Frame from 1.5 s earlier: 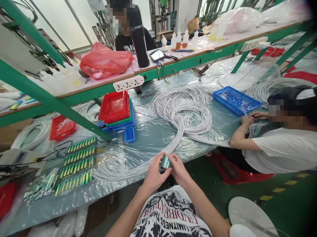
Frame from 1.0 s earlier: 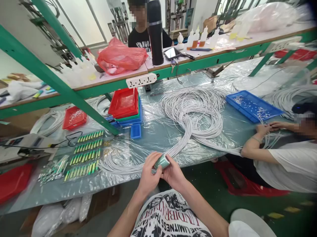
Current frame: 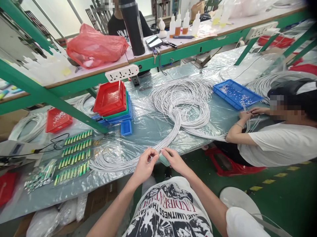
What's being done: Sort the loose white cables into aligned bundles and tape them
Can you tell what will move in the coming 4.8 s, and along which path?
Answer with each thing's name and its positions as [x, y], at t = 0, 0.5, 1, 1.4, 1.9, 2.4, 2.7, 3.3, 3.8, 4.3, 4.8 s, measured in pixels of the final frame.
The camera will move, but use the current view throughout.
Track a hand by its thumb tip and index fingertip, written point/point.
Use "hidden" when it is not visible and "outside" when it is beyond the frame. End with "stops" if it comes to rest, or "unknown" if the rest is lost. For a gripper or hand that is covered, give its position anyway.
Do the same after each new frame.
green tape roll: [164, 159] [165, 157] [166, 160] [162, 158] [166, 153] [166, 151] [165, 152] [163, 154] [163, 156] [164, 158] [164, 158]
left hand: [158, 154]/[158, 158] [160, 151]/[164, 150] [158, 154]/[160, 157] [154, 152]/[155, 151] [158, 158]/[160, 154] [159, 154]/[162, 148] [158, 153]/[159, 154] [157, 155]/[159, 153] [156, 157]/[158, 157] [155, 160]/[157, 158] [155, 161]/[158, 162]
right hand: [161, 150]/[163, 157] [164, 146]/[163, 154] [163, 150]/[163, 155] [165, 146]/[159, 154] [171, 142]/[160, 154] [172, 147]/[168, 144] [171, 148]/[166, 145] [169, 149]/[165, 147] [168, 152]/[164, 148] stops

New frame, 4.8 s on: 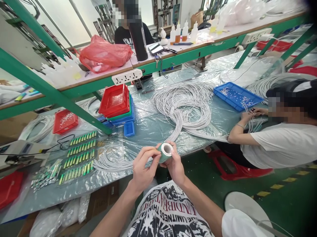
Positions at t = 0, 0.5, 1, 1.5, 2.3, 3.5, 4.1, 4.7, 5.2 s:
green tape roll: [165, 152] [162, 152] [161, 154] [162, 154] [157, 154] [153, 166] [155, 165] [155, 164] [159, 164]
left hand: [157, 155]/[160, 155] [152, 153]/[157, 151] [153, 156]/[157, 155] [158, 155]/[160, 150] [151, 150]/[154, 148] [148, 153]/[149, 156] [152, 148]/[152, 150] [150, 148]/[150, 148] [157, 157]/[154, 150]
right hand: [171, 148]/[166, 146] [168, 149]/[164, 145] [166, 143]/[160, 146] [166, 146]/[160, 149] [162, 150]/[158, 148] [154, 159]/[153, 162] [155, 158]/[157, 163] [155, 157]/[156, 163] [159, 158]/[155, 162]

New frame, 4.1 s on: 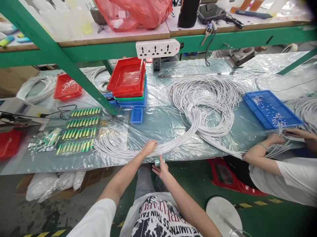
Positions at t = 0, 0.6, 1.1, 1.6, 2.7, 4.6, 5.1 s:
left hand: [158, 144]/[158, 145] [156, 142]/[155, 142] [162, 155]/[160, 146] [162, 155]/[160, 146] [156, 158]/[158, 158] [155, 162]/[158, 161] [154, 155]/[155, 154]
right hand: [160, 155]/[160, 160] [159, 153]/[158, 158] [163, 155]/[158, 158] [166, 156]/[161, 147] [158, 154]/[157, 149] [160, 157]/[160, 154] [160, 155]/[161, 154]

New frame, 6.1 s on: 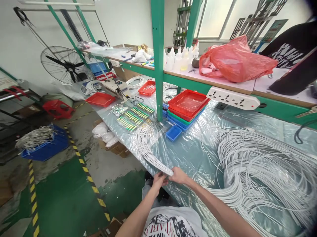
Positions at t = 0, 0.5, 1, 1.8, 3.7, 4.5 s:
green tape roll: [166, 176] [168, 174] [170, 169] [173, 174] [173, 172] [173, 183]
bundle of white cables: [176, 176] [175, 188] [176, 190] [176, 189] [177, 186] [179, 184]
left hand: [169, 172]/[167, 172] [160, 172]/[158, 175] [171, 172]/[170, 169] [169, 179]/[172, 175] [174, 174]/[174, 169] [168, 188]/[171, 180]
right hand: [171, 178]/[172, 178] [168, 187]/[170, 183] [167, 188]/[170, 185] [168, 188]/[170, 185] [170, 183]/[172, 181] [170, 181]/[171, 180]

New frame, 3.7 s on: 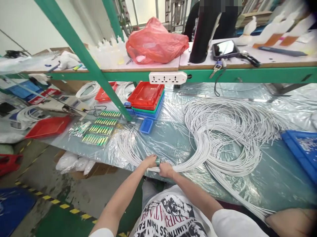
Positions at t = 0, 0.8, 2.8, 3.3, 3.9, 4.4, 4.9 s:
green tape roll: [158, 161] [159, 172] [121, 214] stops
bundle of white cables: [166, 170] [167, 168] [165, 198] [159, 179] [146, 165] [144, 162] [139, 160]
left hand: [159, 162]/[159, 158] [157, 178]/[158, 169] [79, 185]/[79, 185] [131, 192]/[133, 198] [165, 174]/[161, 167] [159, 177]/[157, 167] [158, 163]/[146, 156]
right hand: [160, 172]/[161, 169] [159, 171]/[160, 168] [186, 191]/[186, 192] [168, 184]/[171, 179] [157, 172]/[160, 167] [156, 171]/[158, 163] [150, 169]/[154, 161]

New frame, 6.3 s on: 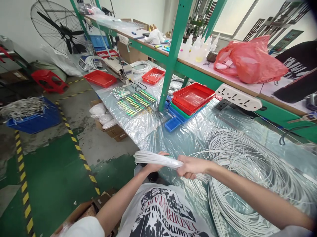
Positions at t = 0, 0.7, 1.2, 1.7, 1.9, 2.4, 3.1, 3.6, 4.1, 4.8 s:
green tape roll: [169, 172] [173, 170] [164, 181] [168, 168] [170, 148] [173, 135] [170, 176] [166, 164] [163, 156] [161, 159]
bundle of white cables: [171, 163] [168, 179] [166, 198] [168, 202] [167, 190] [170, 173] [176, 155] [175, 160] [163, 173] [162, 176]
right hand: [181, 175]/[186, 169] [180, 192]/[186, 188] [178, 216]/[184, 210] [180, 219]/[187, 211] [178, 205]/[182, 203] [177, 184]/[181, 180] [181, 169]/[188, 166] [167, 163]/[174, 161] [161, 179]/[164, 177] [160, 182]/[162, 183]

